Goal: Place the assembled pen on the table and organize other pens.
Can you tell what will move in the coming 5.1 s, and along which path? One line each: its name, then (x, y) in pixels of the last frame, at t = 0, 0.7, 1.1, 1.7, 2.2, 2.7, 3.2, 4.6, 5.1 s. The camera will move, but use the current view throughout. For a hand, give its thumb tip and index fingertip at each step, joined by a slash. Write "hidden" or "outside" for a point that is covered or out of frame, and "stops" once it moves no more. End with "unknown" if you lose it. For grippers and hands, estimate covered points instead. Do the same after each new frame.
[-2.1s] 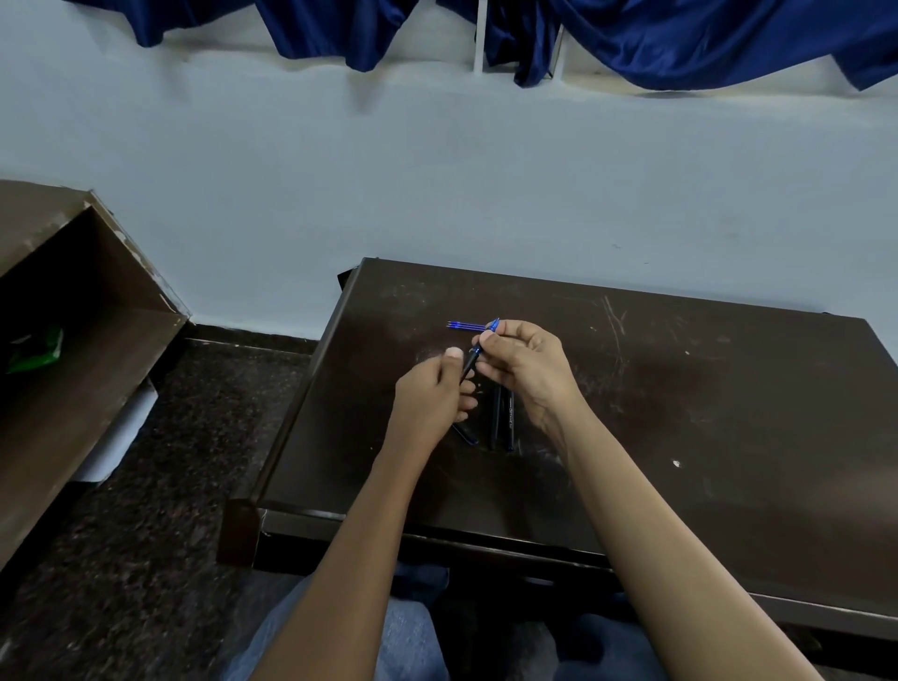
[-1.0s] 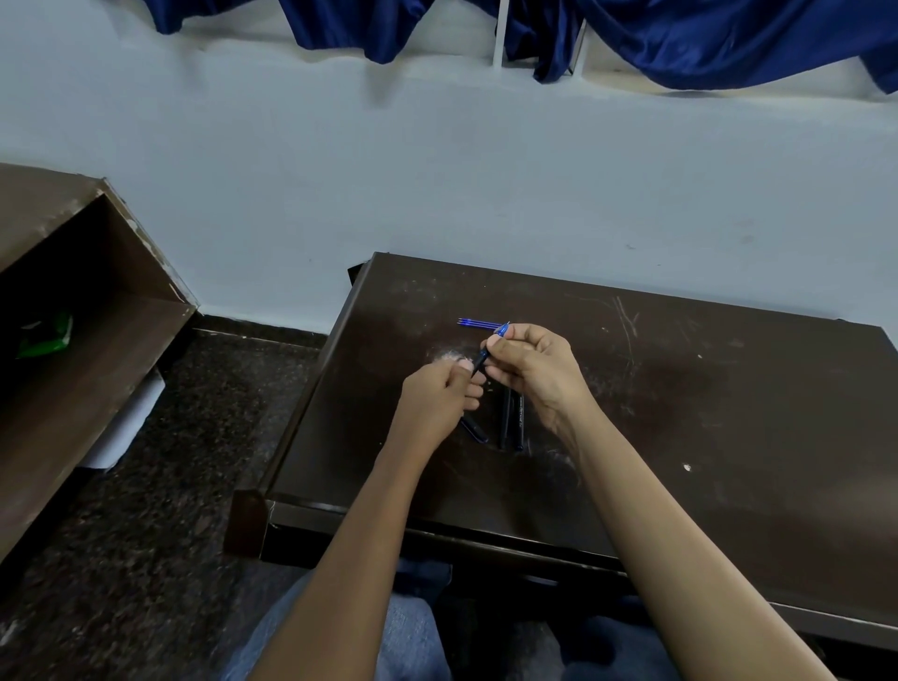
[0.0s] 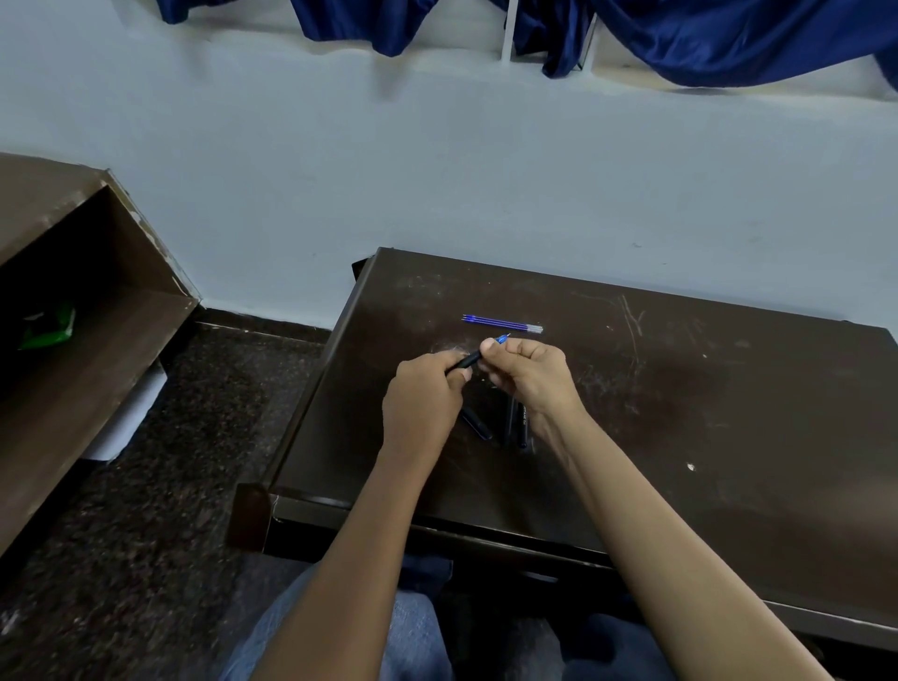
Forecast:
black pen with blue tip: (462, 365) (451, 362) (454, 366) (458, 377) (470, 382) (482, 382) (495, 391) (464, 381) (464, 379)
dark pen cap: (477, 424) (497, 376) (524, 344) (495, 366) (501, 361) (495, 363) (502, 367) (466, 358) (466, 358)
black capped pen: (509, 416) (509, 416) (509, 416) (509, 416) (509, 416) (509, 416) (521, 392) (474, 382) (474, 381)
black capped pen: (525, 421) (525, 421) (525, 421) (525, 421) (525, 421) (538, 400) (532, 393) (484, 381) (484, 380)
left hand: (462, 360)/(464, 358) (435, 366)/(440, 353) (441, 366)/(449, 357) (462, 370)/(462, 361) (460, 387)/(479, 379) (479, 389)/(478, 378) (505, 398)/(487, 377) (461, 389)/(453, 366) (460, 388)/(451, 365)
right hand: (480, 341)/(480, 357) (494, 383)/(492, 370) (528, 352)/(518, 337) (502, 372)/(489, 359) (509, 367)/(494, 348) (526, 408)/(539, 372) (511, 411)/(532, 370) (473, 401)/(491, 359) (474, 400)/(491, 358)

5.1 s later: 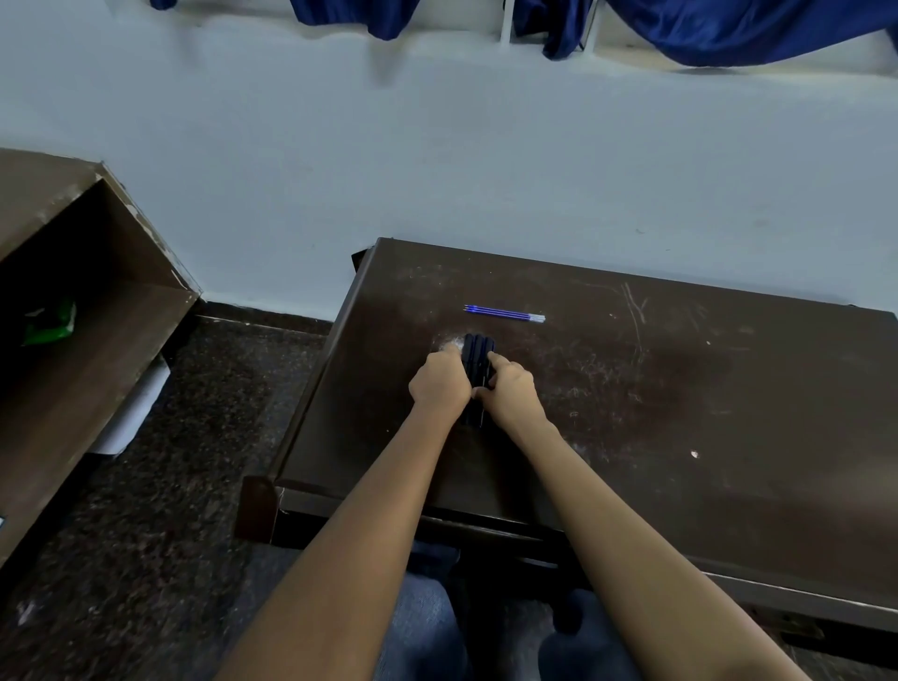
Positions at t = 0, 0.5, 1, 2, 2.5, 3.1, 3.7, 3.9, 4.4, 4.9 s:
bunch of blue pen refills: (505, 313) (502, 312) (505, 319) (574, 398) stops
left hand: (463, 379)/(454, 356) (473, 362)/(461, 341) (495, 359)/(483, 344) (554, 404)/(555, 367) (564, 407)/(561, 369) (572, 411)/(570, 369) (570, 409)/(576, 371) (570, 410)/(577, 376) (571, 407)/(576, 365) (571, 404)/(574, 360)
right hand: (477, 390)/(494, 348) (523, 334)/(517, 315) (533, 322)/(519, 318) (580, 404)/(587, 395) (576, 398)/(583, 391) (584, 391)/(582, 387) (588, 385)/(584, 384) stops

